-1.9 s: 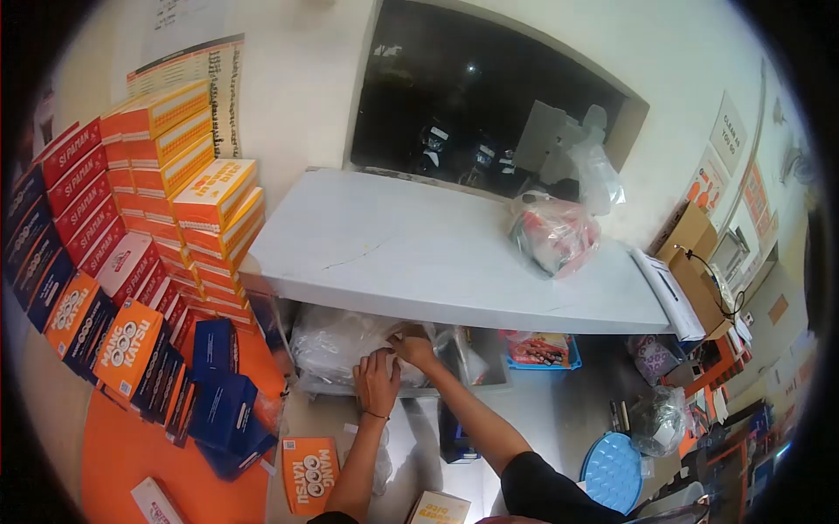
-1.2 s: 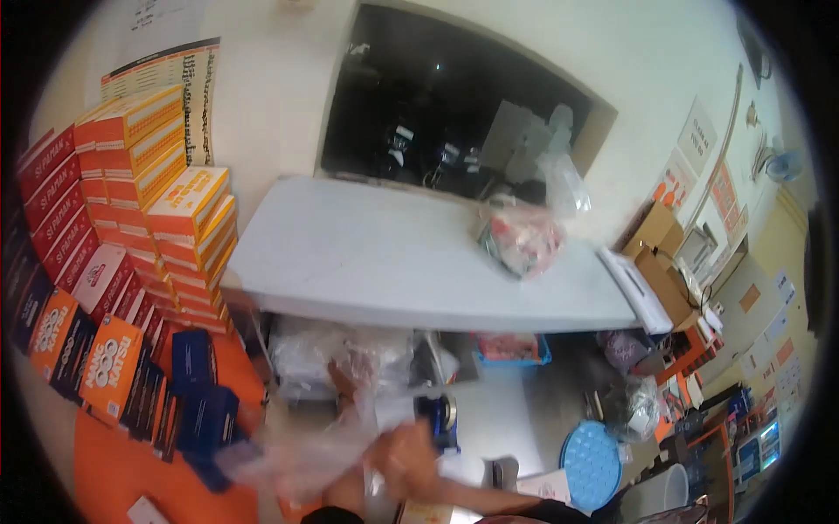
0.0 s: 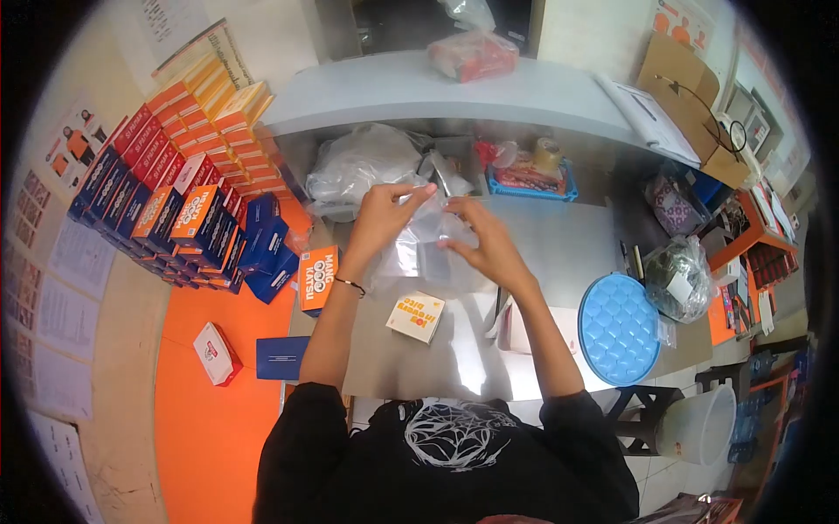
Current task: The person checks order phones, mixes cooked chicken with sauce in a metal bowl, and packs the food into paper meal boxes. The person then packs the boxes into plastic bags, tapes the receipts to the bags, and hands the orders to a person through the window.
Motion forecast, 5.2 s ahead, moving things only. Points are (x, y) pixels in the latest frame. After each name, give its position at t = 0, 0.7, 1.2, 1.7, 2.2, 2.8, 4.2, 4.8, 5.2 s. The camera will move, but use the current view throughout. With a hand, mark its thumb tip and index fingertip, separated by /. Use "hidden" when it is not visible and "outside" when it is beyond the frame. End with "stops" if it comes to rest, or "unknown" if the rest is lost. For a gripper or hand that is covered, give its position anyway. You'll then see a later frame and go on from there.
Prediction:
clear plastic carrier bag: (422, 249) (443, 248) (440, 315) (456, 275) (463, 270) (472, 273) (458, 286) (467, 345) (464, 280)
red and white meal box: (544, 330) (544, 330) (544, 330) (544, 330) (544, 330) (544, 330) (544, 330) (547, 334) (548, 351)
left hand: (427, 193)/(418, 203) (422, 242)/(428, 230) (430, 321)/(433, 295) (398, 269)/(397, 264) (381, 264)/(382, 264) (384, 258)/(380, 254) (401, 259)/(396, 258) (528, 324)/(520, 321) (518, 242)/(519, 229)
right hand: (451, 227)/(463, 206) (473, 167)/(480, 178) (463, 315)/(465, 305) (546, 276)/(559, 264) (560, 269)/(564, 273) (570, 272)/(574, 272) (551, 316)/(556, 288) (556, 330)/(565, 327) (567, 327)/(540, 329)

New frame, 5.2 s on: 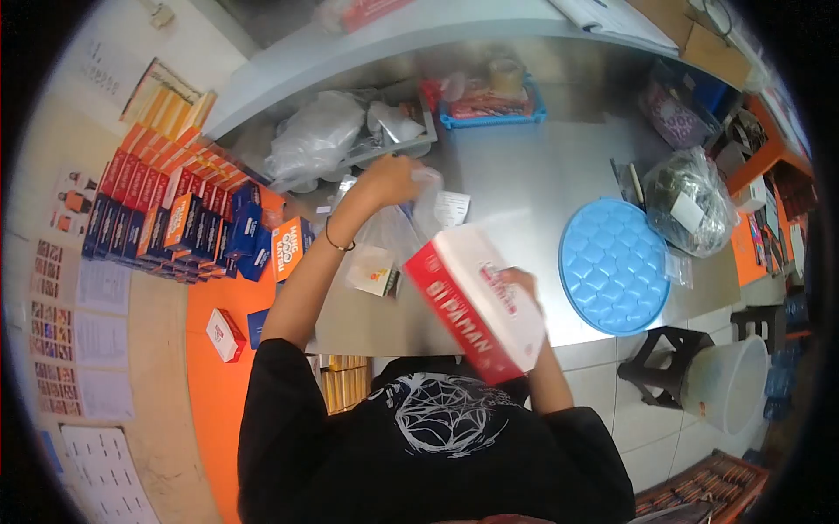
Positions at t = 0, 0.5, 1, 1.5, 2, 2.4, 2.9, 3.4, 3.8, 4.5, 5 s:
clear plastic carrier bag: (393, 229) (335, 224) (443, 254) (482, 264) (479, 251) (479, 254) (493, 244) (508, 253) (482, 250) (332, 252) (342, 259)
red and white meal box: (476, 301) (375, 249) (435, 199) (461, 285) (458, 223) (458, 223) (458, 223) (458, 223) (453, 249) (356, 282) (356, 282)
small white and yellow food box: (374, 272) (374, 272) (374, 272) (374, 272) (374, 272) (371, 275) (501, 226) (496, 236) (486, 255) (350, 252) (350, 252)
left hand: (419, 179)/(426, 164) (459, 283)/(489, 268) (401, 350)/(402, 329) (428, 228)/(439, 219) (383, 298)/(403, 304) (359, 286)/(353, 281) (472, 286)/(472, 262) (492, 179)/(496, 170) (372, 227)/(383, 201) (266, 261)/(264, 255) (314, 164)/(316, 162)
right hand: (505, 270)/(474, 274) (408, 252)/(404, 221) (464, 203)/(450, 194) (486, 265)/(487, 244) (451, 270)/(451, 267) (375, 274)/(390, 254) (506, 232)/(535, 222) (570, 320)/(554, 302) (545, 194)/(529, 190) (358, 144)/(350, 149) (362, 126)/(368, 122)

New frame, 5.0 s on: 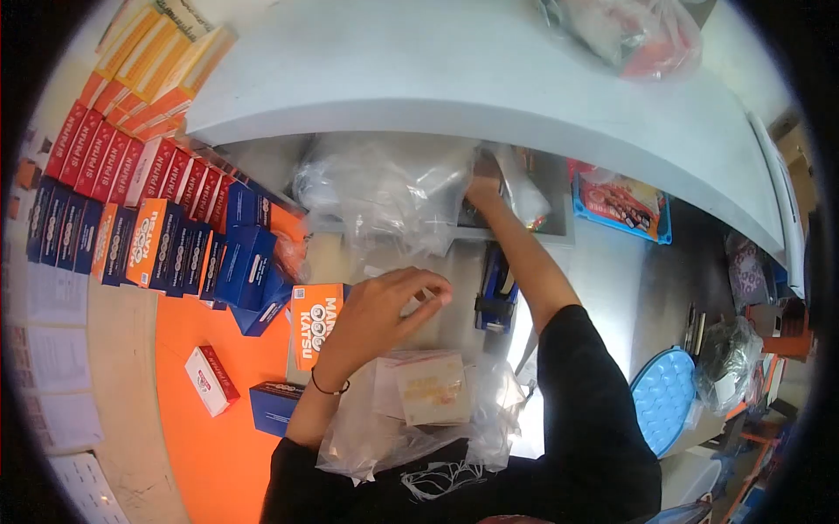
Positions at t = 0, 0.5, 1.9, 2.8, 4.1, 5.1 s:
clear plastic carrier bag: (419, 413) (419, 413) (419, 413) (433, 403) (388, 391) (416, 413)
black plastic spoon: hidden (489, 172) (447, 141) hidden hidden hidden
left hand: (444, 302)/(441, 289) (484, 177)/(481, 198) (468, 174)/(439, 147) (366, 453)/(338, 425) (398, 441)/(377, 392) (315, 445)/(308, 442)
right hand: (463, 162)/(469, 156) (483, 199)/(484, 194) (524, 190)/(527, 188) (558, 486)/(561, 478) (376, 430)/(369, 407) (487, 420)/(490, 391)

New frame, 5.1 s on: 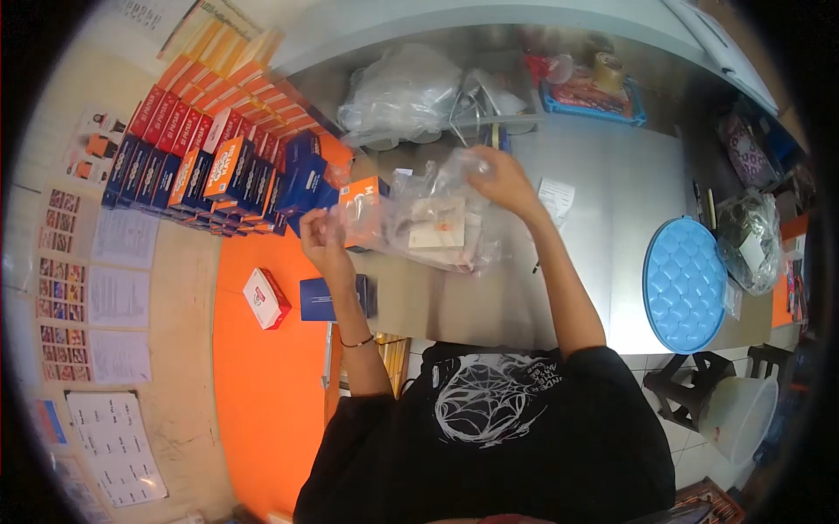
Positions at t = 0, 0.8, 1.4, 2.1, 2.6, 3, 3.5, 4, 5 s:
clear plastic carrier bag: (426, 220) (421, 222) (435, 227) (457, 238) (515, 243) (489, 227) (461, 250) (473, 248) (466, 252)
red and white meal box: (422, 233) hidden hidden (483, 239) (558, 277) (515, 268) (485, 234) hidden hidden
small white and yellow food box: (437, 224) (437, 224) (446, 223) (459, 222) (530, 243) (509, 208) (441, 218) (445, 218) (453, 218)
black plastic spoon: hidden hidden hidden hidden hidden hidden hidden (468, 87) (472, 202)
left hand: (341, 217)/(336, 213) (337, 244)/(321, 210) (428, 243)/(416, 214) (430, 231)/(450, 228) (511, 235)/(502, 219) (487, 163)/(473, 150) (448, 212)/(457, 194) (459, 246)/(456, 230) (448, 248)/(444, 234)
right hand: (462, 173)/(460, 152) (447, 247)/(435, 229) (418, 229)/(419, 209) (521, 275)/(531, 245) (561, 245)/(530, 230) (556, 195)/(519, 187) (467, 83)/(469, 88) (461, 105)/(466, 102) (474, 231)/(472, 228)

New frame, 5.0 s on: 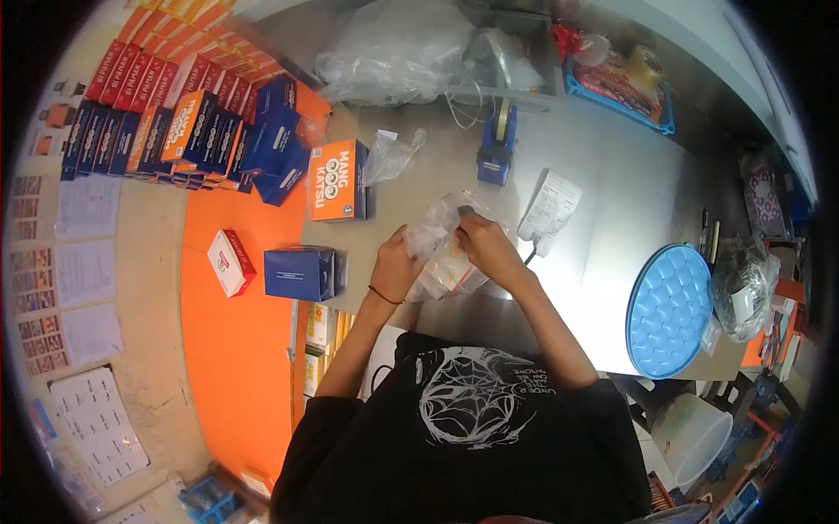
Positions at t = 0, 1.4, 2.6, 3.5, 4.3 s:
clear plastic carrier bag: (448, 246) (439, 247) (442, 246) (451, 233) (379, 221)
white paper receipt: (549, 208) (549, 208) (549, 208) (546, 209) (471, 289)
left hand: (429, 249)/(426, 233) (422, 237)/(423, 232) (422, 240)/(420, 242) (445, 273)/(414, 219) (467, 282)/(469, 256)
right hand: (462, 235)/(460, 231) (432, 244)/(432, 251) (453, 223)/(453, 223) (563, 199)/(569, 201) (502, 175)/(517, 169)

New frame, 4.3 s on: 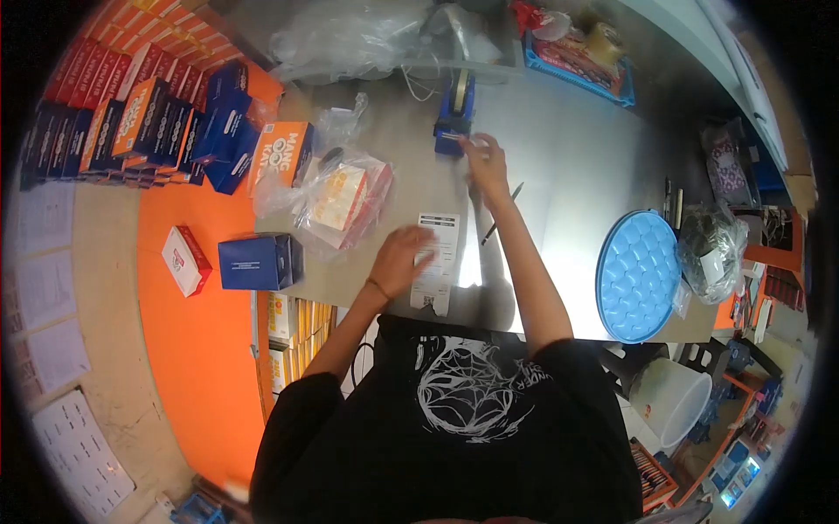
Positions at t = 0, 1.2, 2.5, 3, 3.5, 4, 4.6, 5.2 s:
clear plastic carrier bag: (334, 196) (334, 196) (333, 190) (331, 188) (320, 178) (342, 213) (759, 173) hidden
red and white meal box: (361, 207) (361, 207) (361, 207) (361, 207) (348, 211) (335, 216) (702, 130) outside
small white and yellow food box: (337, 196) (337, 196) (337, 196) (337, 196) hidden hidden (769, 154) (722, 22)
white paper receipt: (435, 262) (434, 263) (339, 237) (344, 230) (332, 231) (356, 253) (774, 201) hidden
left hand: (431, 255)/(431, 228) (457, 156)/(452, 157) (292, 223)/(294, 219) (292, 216)/(283, 212) (288, 213)/(293, 205) (288, 225)/(312, 201) (444, 240)/(435, 229) (457, 231)/(444, 227)
right hand: (461, 144)/(476, 139) (488, 246)/(483, 259) (371, 212)/(380, 213) (389, 202)/(402, 192) (292, 182)/(300, 177) (371, 204)/(362, 173) unknown

